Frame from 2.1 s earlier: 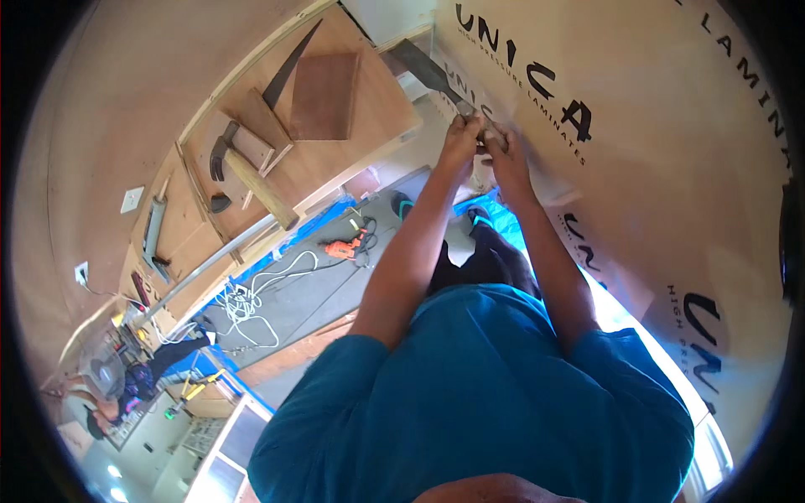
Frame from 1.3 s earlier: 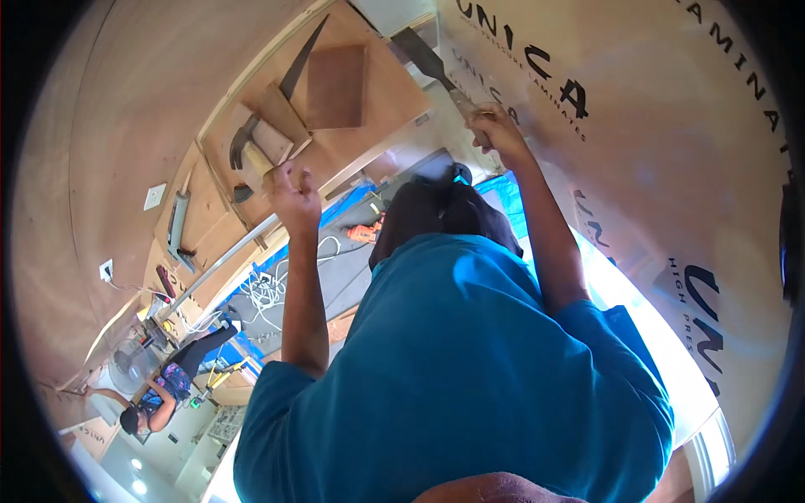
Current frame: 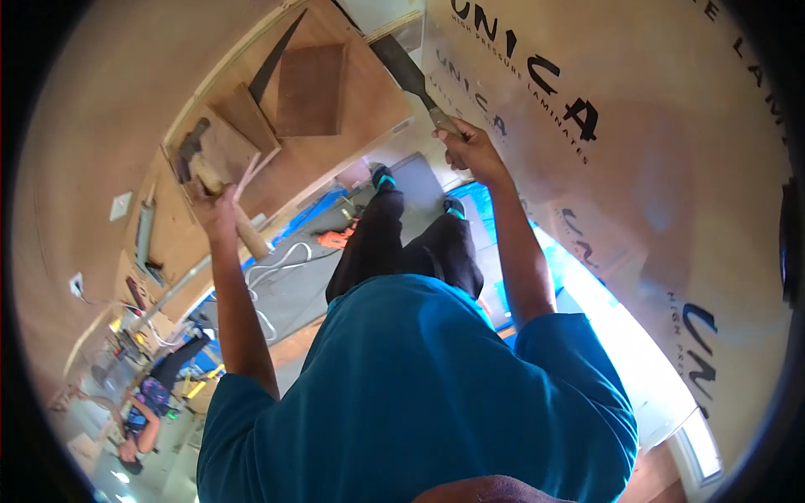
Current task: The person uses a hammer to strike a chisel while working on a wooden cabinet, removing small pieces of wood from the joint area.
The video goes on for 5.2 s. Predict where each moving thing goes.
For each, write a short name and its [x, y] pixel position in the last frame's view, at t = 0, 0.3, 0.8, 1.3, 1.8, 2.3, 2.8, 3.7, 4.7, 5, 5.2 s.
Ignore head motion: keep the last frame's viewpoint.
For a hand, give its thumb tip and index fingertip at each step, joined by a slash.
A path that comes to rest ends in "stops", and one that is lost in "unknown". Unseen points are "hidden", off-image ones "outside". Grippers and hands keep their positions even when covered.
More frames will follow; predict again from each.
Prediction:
claw hammer with wooden handle: [211, 180] [277, 237] [378, 241] [325, 193] [305, 159] [300, 162] [302, 164] stops
wide chisel with wooden handle: [425, 98] [424, 101] [438, 94] [441, 91] [438, 106] [434, 125] [434, 131] [435, 128] stops
left hand: [230, 185]/[210, 171] [308, 248]/[274, 225] [392, 260]/[374, 232] [345, 192]/[309, 182] [324, 162]/[292, 149] [322, 163]/[288, 147] [322, 164]/[293, 150] stops
right hand: [440, 134]/[435, 125] [446, 133]/[443, 109] [468, 138]/[468, 92] [424, 95]/[434, 74] [423, 106]/[431, 108] [417, 126]/[430, 133] [416, 139]/[430, 135] [417, 131]/[431, 135] [416, 128]/[431, 131] [417, 124]/[433, 127] [416, 131]/[431, 127]

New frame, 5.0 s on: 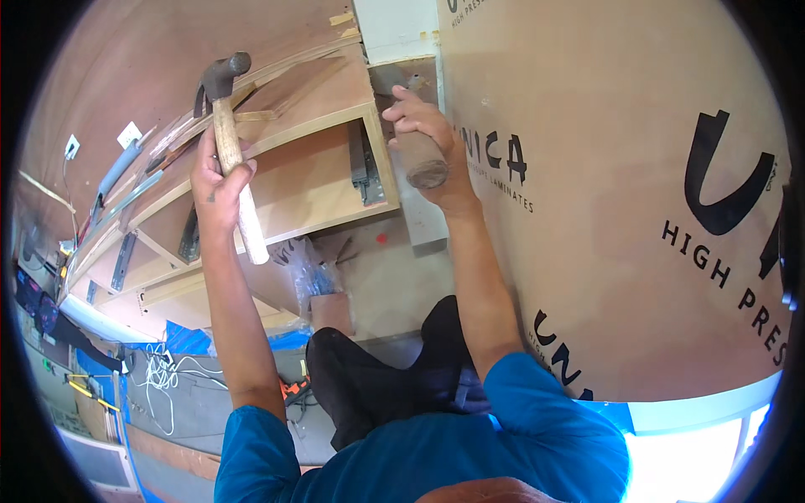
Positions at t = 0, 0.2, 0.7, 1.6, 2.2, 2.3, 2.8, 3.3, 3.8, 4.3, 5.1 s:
claw hammer with wooden handle: [228, 138] [228, 141] [230, 140] [326, 266] [364, 311] [356, 259] [361, 304] [352, 329] [348, 330] [345, 329] [364, 327]
left hand: [246, 166]/[229, 119] [248, 168]/[229, 120] [249, 165]/[230, 117] [368, 266]/[352, 254] [374, 280]/[370, 254] [368, 267]/[361, 240] [370, 301]/[363, 280] [366, 326]/[350, 310] [363, 327]/[349, 309] [358, 328]/[348, 310] [376, 293]/[367, 276]
right hand: [386, 149]/[400, 130] [383, 164]/[398, 130] [387, 154]/[398, 132] [384, 158]/[394, 122] [384, 159]/[397, 117] [384, 158]/[394, 117] [383, 156]/[392, 125] [381, 162]/[392, 133] [375, 169]/[389, 139] [376, 171]/[390, 135] [382, 156]/[391, 126]

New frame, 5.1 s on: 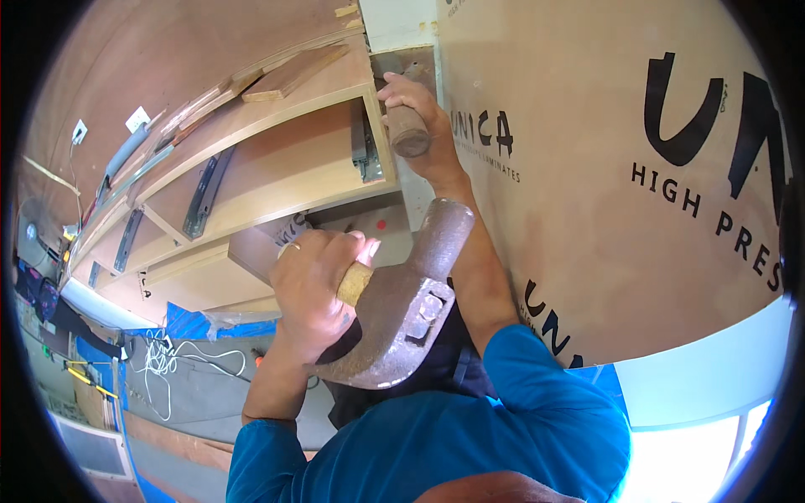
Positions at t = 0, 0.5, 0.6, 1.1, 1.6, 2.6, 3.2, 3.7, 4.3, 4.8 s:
claw hammer with wooden handle: [357, 284] [363, 300] [362, 288] [340, 310] [342, 313] [347, 310] [350, 309] [350, 309] [350, 305] [364, 278]
wide chisel with wooden handle: [402, 117] [400, 119] [404, 119] [415, 119] [415, 124] [416, 121] [418, 120] [416, 121] [420, 120] [427, 113]
left hand: [370, 253]/[362, 233] [373, 279]/[368, 250] [363, 288]/[364, 254] [359, 318]/[339, 296] [346, 318]/[341, 301] [349, 316]/[347, 301] [364, 318]/[349, 299] [365, 319]/[350, 299] [366, 318]/[350, 294] [379, 286]/[364, 259]
right hand: [381, 132]/[389, 102] [381, 127]/[389, 103] [382, 130]/[390, 105] [392, 125]/[401, 105] [389, 132]/[400, 109] [392, 127]/[402, 106] [391, 129]/[403, 104] [390, 131]/[402, 106] [395, 123]/[405, 104] [403, 119]/[413, 99]

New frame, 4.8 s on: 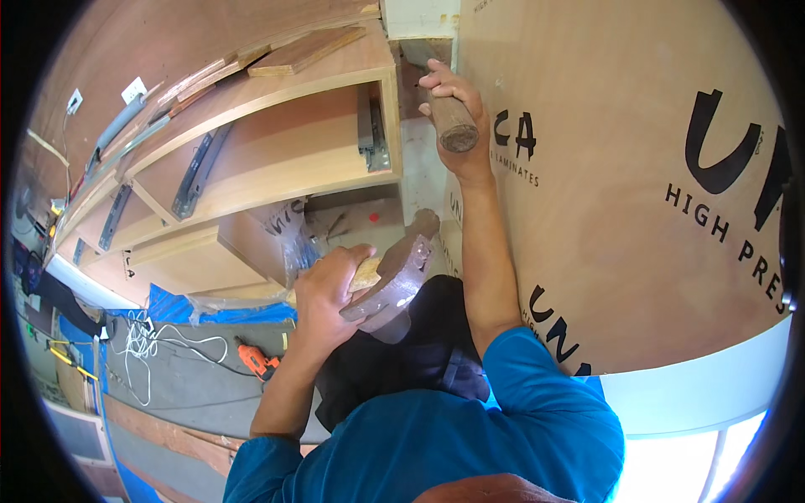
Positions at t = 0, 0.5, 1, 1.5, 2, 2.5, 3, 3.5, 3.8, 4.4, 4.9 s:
claw hammer with wooden handle: [366, 274] [396, 201] [399, 282] [372, 303] [371, 306] [371, 306] [371, 308] [374, 310] [379, 302] [466, 257] [436, 193]
wide chisel with wooden handle: [445, 107] [439, 109] [441, 112] [459, 108] [468, 109] [469, 108] [469, 108] [470, 108] [473, 107] [468, 103] [470, 99]
left hand: [381, 284]/[367, 254] [394, 229]/[398, 192] [390, 280]/[396, 258] [365, 312]/[370, 284] [364, 317]/[368, 287] [364, 321]/[368, 289] [365, 321]/[367, 291] [367, 324]/[369, 294] [376, 314]/[374, 287] [430, 247]/[453, 219] [411, 202]/[426, 178]
right hand: [418, 110]/[433, 90] [416, 110]/[433, 90] [415, 119]/[425, 95] [432, 110]/[445, 92] [444, 102]/[456, 95] [445, 101]/[461, 94] [445, 101]/[461, 94] [445, 100]/[461, 92] [445, 99]/[461, 90] [440, 96]/[455, 86] [439, 93]/[459, 82]

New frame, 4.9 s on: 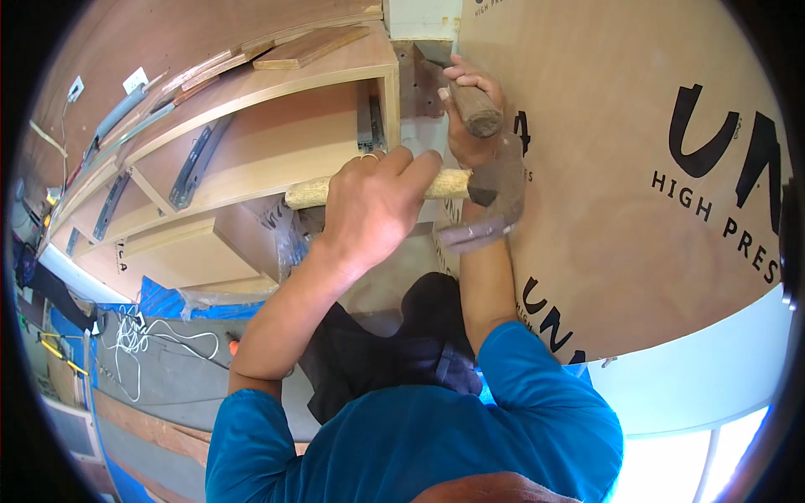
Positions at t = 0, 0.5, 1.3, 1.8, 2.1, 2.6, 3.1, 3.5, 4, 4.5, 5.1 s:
claw hammer with wooden handle: [434, 185] [424, 169] [354, 297] [354, 303] [358, 299] [456, 230] [449, 188] [440, 182] [392, 276] stops
left hand: [410, 193]/[426, 170] [407, 187]/[416, 170] [350, 310]/[348, 282] [349, 315]/[349, 290] [353, 308]/[353, 281] [421, 224]/[440, 202] [422, 191]/[434, 172] [423, 200]/[430, 185] [384, 280]/[383, 254] [400, 290]/[376, 262] [389, 291]/[381, 265]
right hand: [438, 92]/[459, 81] [435, 87]/[454, 78] [449, 97]/[467, 92] [451, 96]/[466, 91] [449, 98]/[462, 93] [456, 93]/[475, 88] [452, 92]/[471, 86] [450, 88]/[467, 82] [448, 100]/[464, 91] [448, 99]/[466, 92] [452, 96]/[472, 89]

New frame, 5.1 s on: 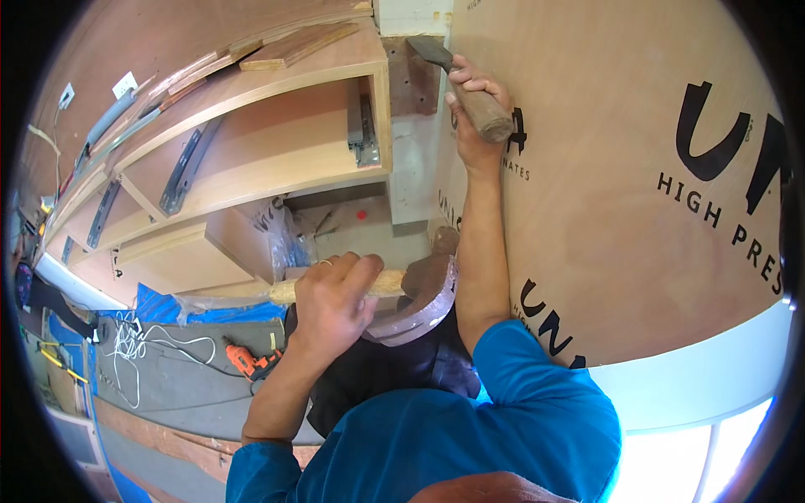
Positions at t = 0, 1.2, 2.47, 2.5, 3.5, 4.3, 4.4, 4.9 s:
claw hammer with wooden handle: [384, 283] [420, 159] [383, 278] [383, 278] [384, 282] [402, 251] [422, 261] [387, 180]
wide chisel with wooden handle: [472, 98] [461, 90] [437, 102] [436, 102] [437, 102] [439, 99] [444, 99] [432, 96]
left hand: [383, 295]/[374, 268] [398, 182]/[408, 159] [358, 292]/[366, 262] [358, 292]/[366, 262] [359, 293]/[367, 269] [374, 255]/[380, 224] [380, 246]/[387, 214] [374, 196]/[381, 169]
right hand: [445, 92]/[466, 85] [434, 82]/[459, 71] [411, 95]/[426, 87] [410, 96]/[425, 87] [411, 94]/[425, 86] [413, 91]/[429, 84] [411, 91]/[428, 83] [410, 81]/[423, 73]

